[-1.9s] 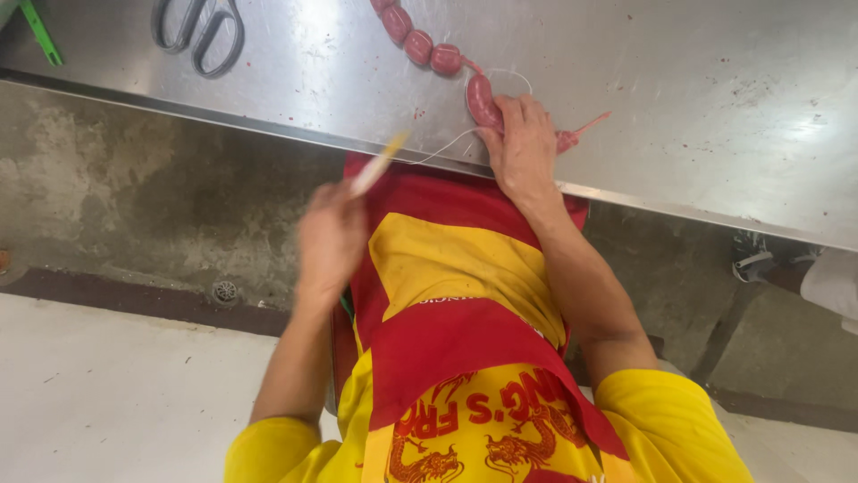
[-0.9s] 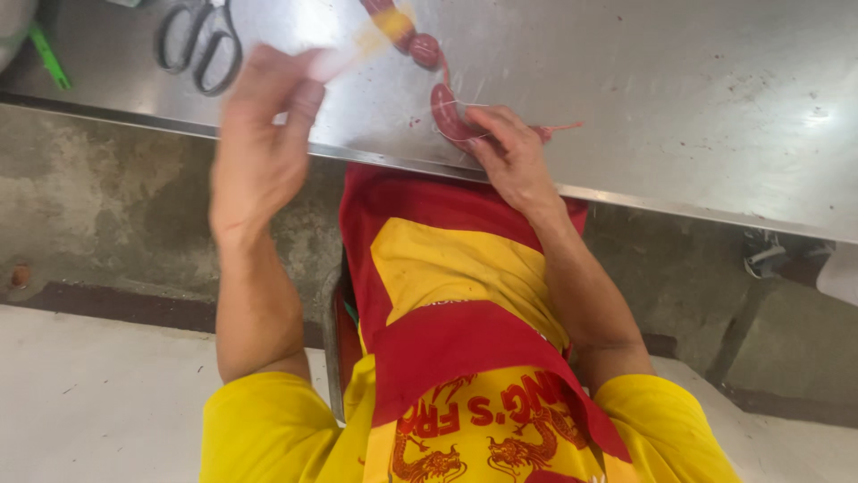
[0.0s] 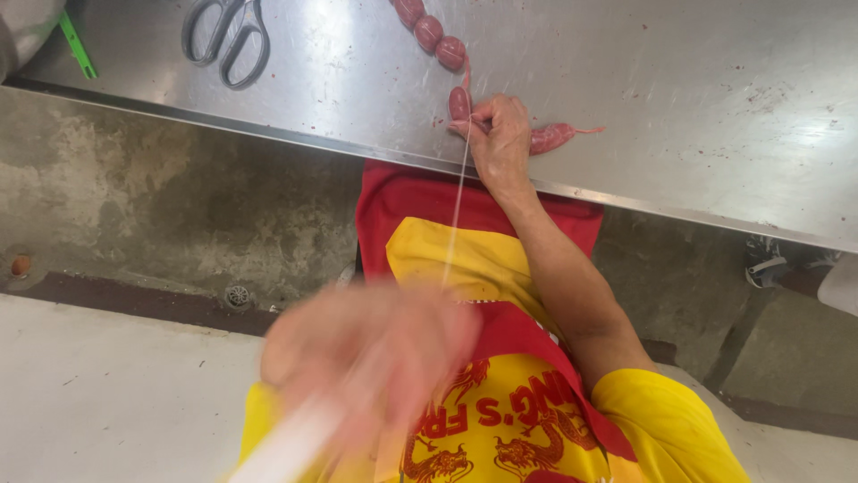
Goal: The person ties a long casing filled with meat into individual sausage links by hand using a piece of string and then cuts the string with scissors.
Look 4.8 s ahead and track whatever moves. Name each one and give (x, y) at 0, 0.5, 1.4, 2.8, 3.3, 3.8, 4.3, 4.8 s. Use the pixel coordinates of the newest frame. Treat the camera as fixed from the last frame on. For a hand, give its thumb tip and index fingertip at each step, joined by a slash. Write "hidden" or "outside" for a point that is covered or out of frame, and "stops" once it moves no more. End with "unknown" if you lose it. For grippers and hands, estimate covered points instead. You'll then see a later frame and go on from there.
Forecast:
chain of red sausage links: (460, 102) (457, 99) (462, 80) (458, 84) (457, 78) (463, 88) (454, 66) (476, 89)
white and yellow netting needle: (292, 443) (427, 229) (524, 75) hidden (143, 469) (393, 186) (526, 79) (431, 40)
thin white string: (459, 201) (281, 302) (445, 161) (425, 245) (318, 260) (458, 145) (476, 133) (497, 118)
left hand: (396, 312)/(445, 271) (213, 419)/(179, 423) (469, 23)/outside (332, 458)/(327, 445) (251, 301)/(251, 284) (383, 198)/(382, 171) (493, 97)/(484, 84) (431, 55)/(432, 6)
right hand: (454, 124)/(477, 118) (451, 119)/(466, 119) (476, 137)/(482, 110) (456, 130)/(473, 129) (456, 121)/(459, 123) (500, 158)/(509, 130) (484, 172)/(493, 143) (510, 145)/(509, 133)

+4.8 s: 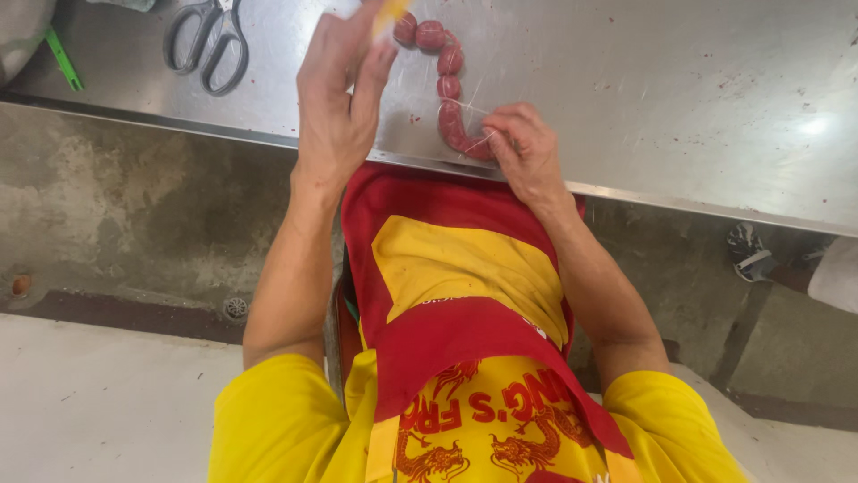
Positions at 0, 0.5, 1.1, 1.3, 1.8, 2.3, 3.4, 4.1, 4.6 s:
chain of red sausage links: (449, 83) (441, 85) (445, 84) (443, 84) (437, 88) (461, 63) (468, 88) (473, 63) (474, 66)
white and yellow netting needle: (383, 24) (454, 134) (410, 103) (411, 99) (297, 425) (456, 301) (434, 88) (441, 139) (438, 177)
thin white string: (466, 107) (444, 104) (432, 134) (425, 150) (398, 215) (457, 201) (520, 97) (481, 139) (487, 132)
left hand: (392, 44)/outside (450, 133)/(456, 112) (405, 112)/(405, 102) (419, 110)/(421, 92) (306, 450)/(363, 400) (438, 303)/(462, 327) (424, 70)/(449, 74) (447, 144)/(459, 150) (441, 187)/(436, 171)
right hand: (485, 136)/(482, 124) (501, 156)/(494, 112) (438, 152)/(459, 116) (448, 139)/(466, 124) (447, 136)/(465, 125) (451, 113)/(472, 114) (573, 101)/(571, 83) (529, 121)/(522, 101) (510, 127)/(519, 116)

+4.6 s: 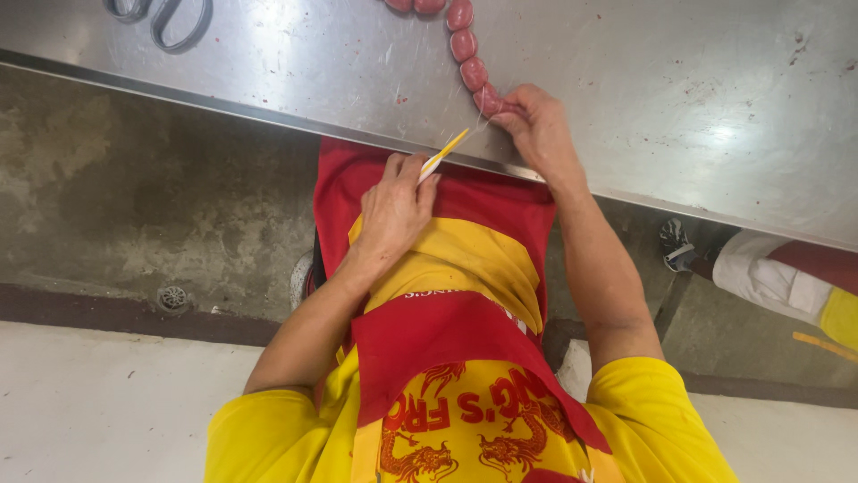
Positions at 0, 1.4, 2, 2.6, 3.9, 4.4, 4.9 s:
chain of red sausage links: (465, 51) (444, 78) (446, 101) (403, 109) (414, 103) (420, 85) (364, 22)
white and yellow netting needle: (430, 165) (470, 119) (530, 293) (322, 294) (70, 253) (306, 102) hidden
thin white string: (479, 121) hidden (510, 215) (415, 190) (315, 193) (390, 180) hidden
left hand: (429, 175)/(423, 158) (477, 145)/(487, 156) (526, 311)/(518, 303) (329, 310)/(336, 296) (11, 215)/(95, 203) (307, 95)/(299, 81) outside
right hand: (496, 117)/(504, 107) (488, 154)/(486, 143) (485, 155)/(492, 155) (451, 152)/(445, 167) (460, 150)/(454, 158) (443, 193)/(449, 197) (392, 115)/(395, 113)

